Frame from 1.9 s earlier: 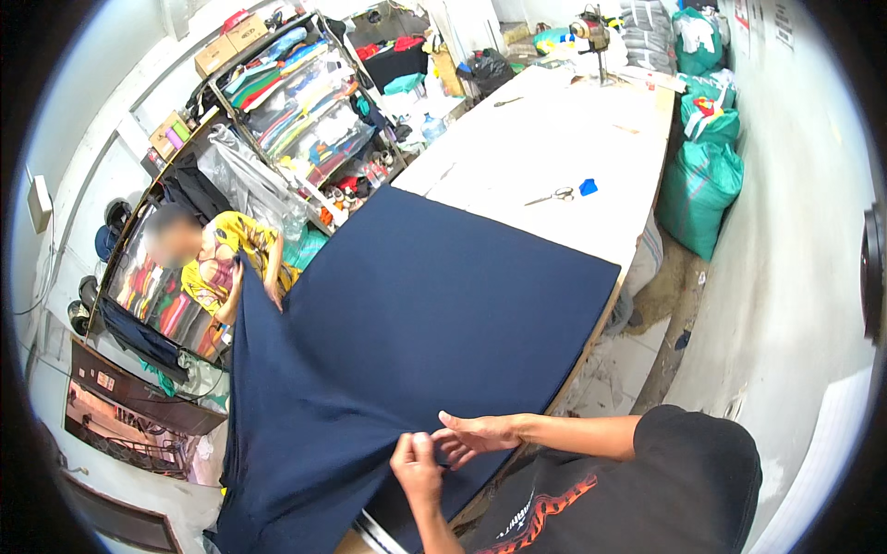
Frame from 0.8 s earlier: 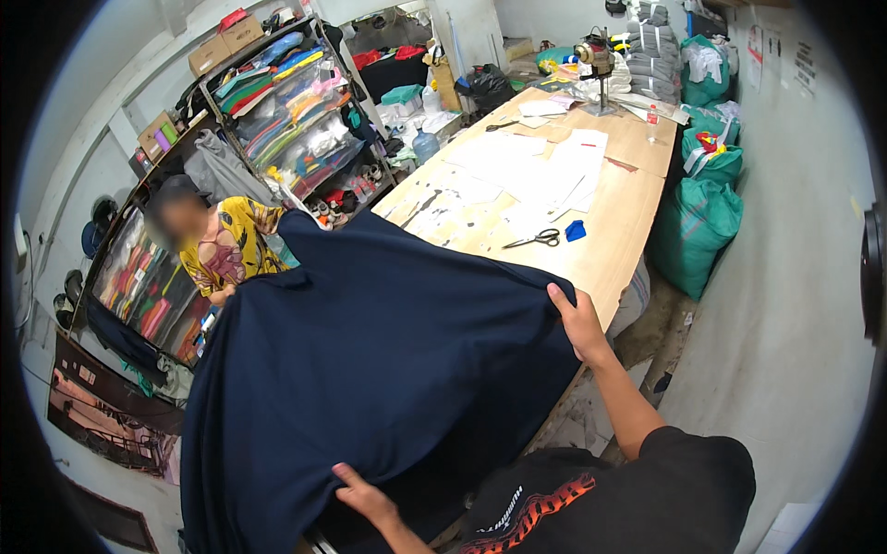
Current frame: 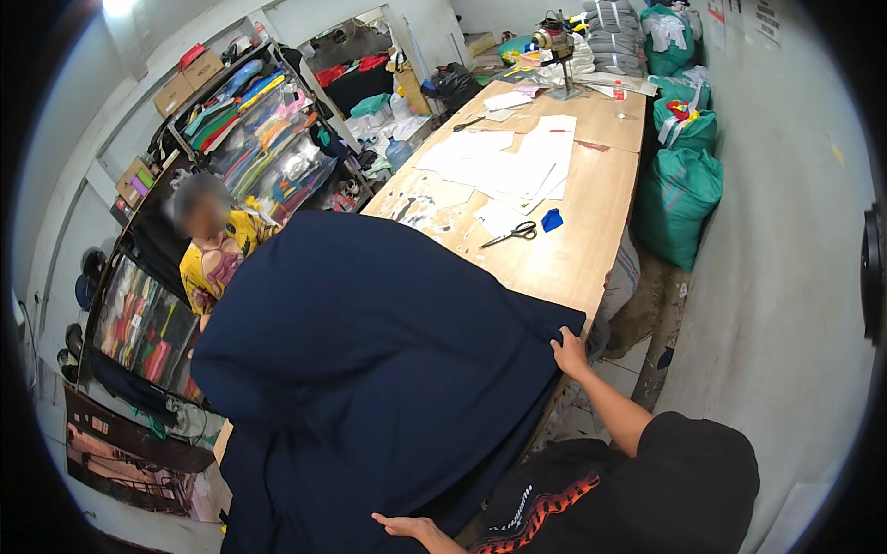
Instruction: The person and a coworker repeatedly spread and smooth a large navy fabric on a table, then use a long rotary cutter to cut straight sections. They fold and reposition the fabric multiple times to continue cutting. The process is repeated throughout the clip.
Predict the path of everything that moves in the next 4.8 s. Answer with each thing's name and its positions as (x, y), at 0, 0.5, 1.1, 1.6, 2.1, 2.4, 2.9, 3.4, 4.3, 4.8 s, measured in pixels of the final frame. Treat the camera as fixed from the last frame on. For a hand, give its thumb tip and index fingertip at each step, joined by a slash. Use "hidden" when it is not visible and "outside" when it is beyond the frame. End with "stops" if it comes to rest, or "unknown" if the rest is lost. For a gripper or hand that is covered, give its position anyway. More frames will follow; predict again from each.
large navy fabric: (374, 367) (381, 378) (387, 399) (392, 399) (390, 400) (389, 403) (395, 401) stops
left hand: (371, 516)/(384, 509) (364, 512)/(372, 499) outside (369, 546)/(379, 536) outside outside outside outside outside outside
right hand: (553, 342)/(563, 329) (567, 313)/(570, 316) (550, 335)/(559, 327) (560, 313)/(566, 311) (583, 291)/(584, 288) (586, 297)/(589, 300) (580, 305)/(588, 301) stops

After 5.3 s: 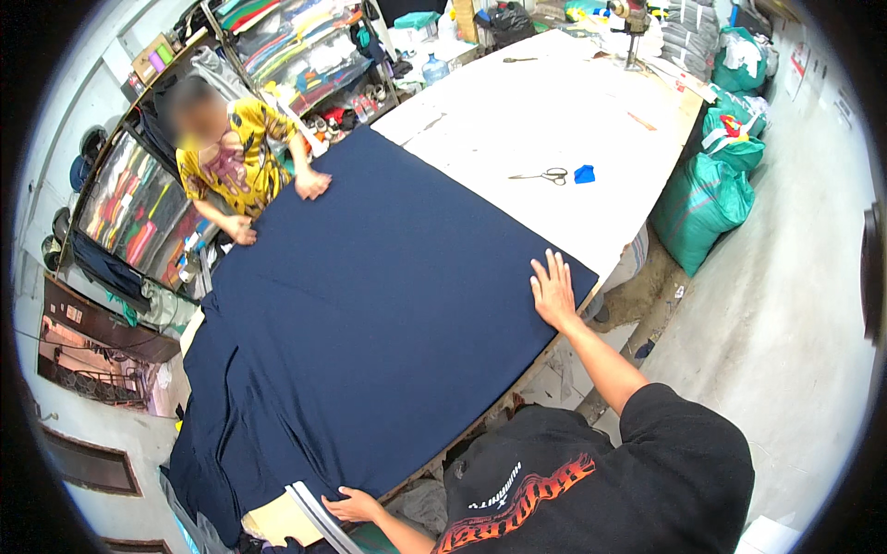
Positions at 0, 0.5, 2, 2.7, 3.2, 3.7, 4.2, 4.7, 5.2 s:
large navy fabric: (374, 312) (347, 336) (273, 447) (298, 401) (273, 422) (280, 404) stops
left hand: (339, 491)/(322, 499) (304, 471)/(306, 480) (290, 529)/(308, 534) (317, 521)/(332, 526) (293, 502)/(287, 500) (295, 482)/(283, 485) (301, 476)/(285, 471) (354, 451)/(337, 436) (358, 448)/(342, 434)
right hand: (535, 280)/(536, 261) (520, 296)/(530, 277) (447, 391)/(444, 366) (445, 393)/(441, 369) (442, 394)/(439, 370) (494, 401)/(502, 380) (536, 482)/(537, 484) (469, 438)/(474, 429) (524, 460)/(528, 459)

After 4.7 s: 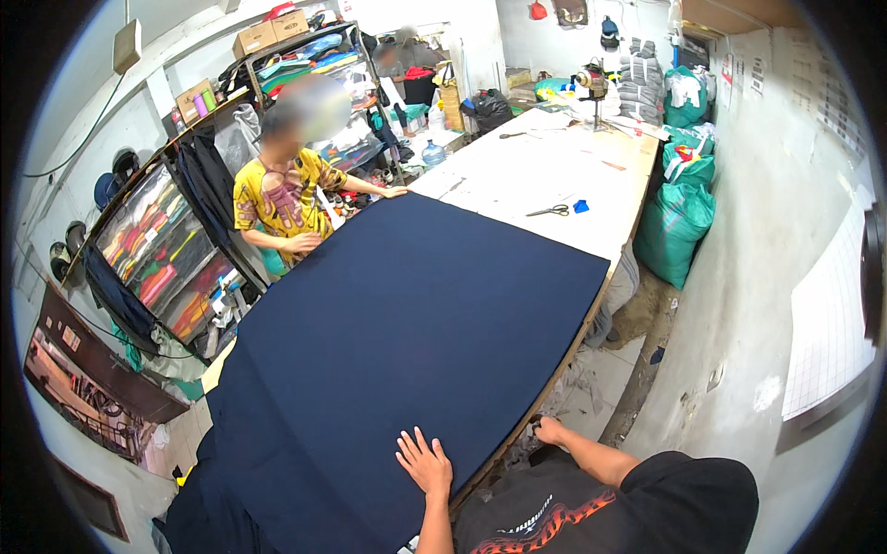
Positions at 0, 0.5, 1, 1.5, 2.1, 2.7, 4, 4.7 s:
electric rotary cutter with blue handle: hidden (230, 300) (230, 300) (230, 300) (384, 542) (343, 496) (201, 321) (201, 321)
long metal cutter rail: outside outside outside outside outside outside (312, 450) (318, 455)
left hand: (436, 442)/(416, 429) (440, 439)/(421, 427) (439, 436)/(421, 424) (358, 465)/(365, 463) outside (349, 530)/(351, 521) outside outside
right hand: (536, 431)/(537, 426) (587, 452)/(589, 453) (582, 451)/(580, 451) (573, 435)/(573, 436) (555, 427)/(555, 427) (544, 428)/(545, 430) (411, 492)/(391, 473) (433, 486)/(413, 476)

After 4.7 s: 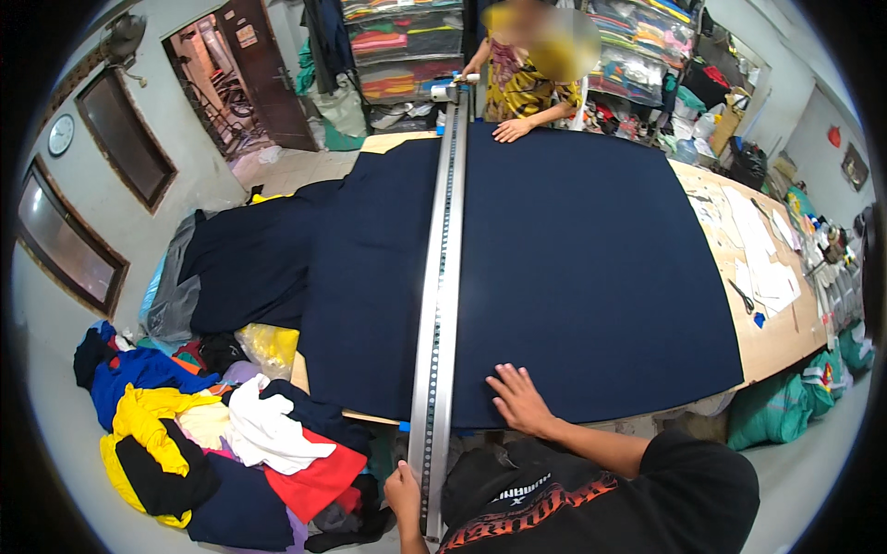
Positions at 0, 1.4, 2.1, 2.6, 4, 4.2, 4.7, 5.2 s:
large navy fabric: (513, 277) (653, 263) (651, 245) (660, 276) (644, 282) (625, 279) (632, 288) (633, 288)
long metal cutter rail: (441, 291) (639, 444) stops
left hand: (402, 463)/(409, 476) (708, 387)/(702, 394) (528, 326)/(525, 319) (526, 373)/(518, 363) (496, 414)/(491, 424) (495, 411)/(498, 423) (445, 390)/(440, 401) (437, 409)/(433, 419)
right hand: (497, 401)/(492, 378) (722, 317)/(701, 318) (735, 316)/(734, 332) (755, 328)/(753, 328) (751, 354)/(747, 358) (732, 364)/(730, 368) (727, 371)/(729, 376) (731, 371)/(731, 377)

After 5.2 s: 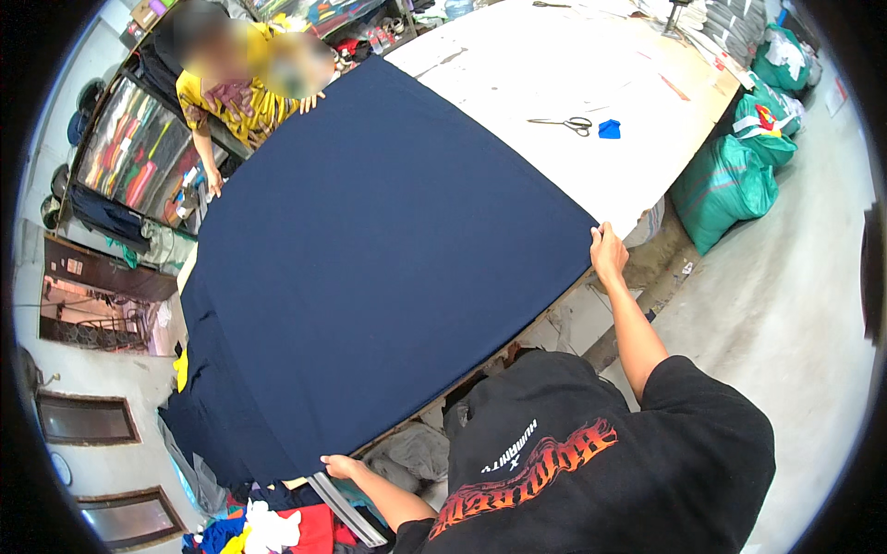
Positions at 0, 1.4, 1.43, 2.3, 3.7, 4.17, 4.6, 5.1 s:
large navy fabric: (374, 256) (325, 291) (317, 303) (308, 363) (292, 325) (288, 339) (273, 352) (273, 352)
left hand: (319, 457)/(332, 460) (315, 463)/(319, 466) (314, 461)/(316, 466) (295, 471)/(290, 468) (308, 471)/(306, 469) (290, 465)/(284, 463) (331, 403)/(311, 391) (324, 405)/(311, 394)
right hand: (594, 228)/(601, 233) (592, 222)/(596, 216) (583, 227)/(587, 219) (470, 301)/(474, 274) unknown

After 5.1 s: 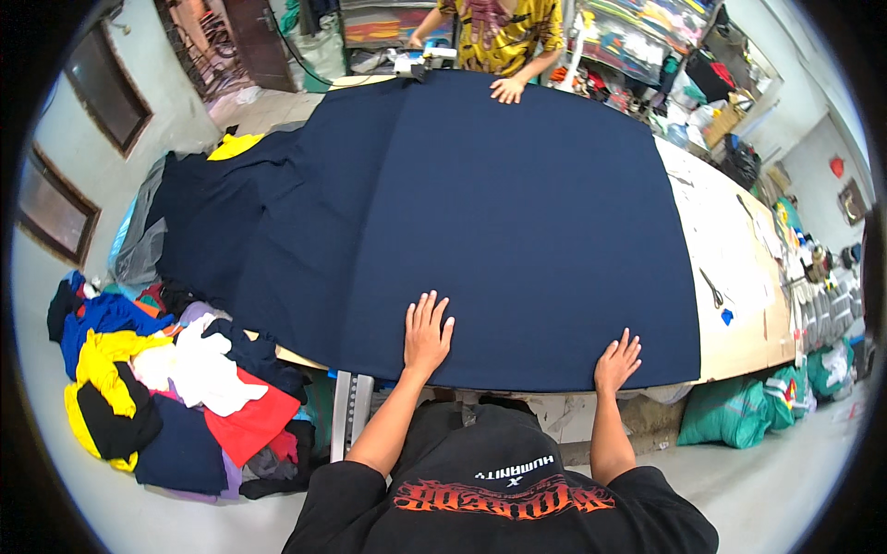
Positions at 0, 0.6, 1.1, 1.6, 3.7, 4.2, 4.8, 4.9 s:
large navy fabric: (464, 229) (464, 229) (464, 229) (464, 229) (464, 229) (561, 248) (521, 179) (514, 182)
electric rotary cutter with blue handle: (420, 61) (420, 61) (338, 385) (365, 225) (446, 39) hidden hidden hidden
long metal cutter rail: (351, 411) (351, 411) (351, 411) (351, 411) (386, 240) (397, 395) stops
left hand: (451, 320)/(445, 299) (351, 310)/(368, 315) (300, 449)/(305, 444) (333, 261)/(339, 254) (322, 381)/(320, 387) (312, 272)/(323, 275) (636, 358)/(634, 353) (619, 329)/(610, 322)
right hand: (616, 343)/(630, 330) (617, 343)/(630, 330) (618, 348)/(631, 334) (617, 346)/(629, 331) (511, 337)/(521, 313) (528, 343)/(530, 325) (666, 306)/(653, 315) (714, 307)/(704, 308)

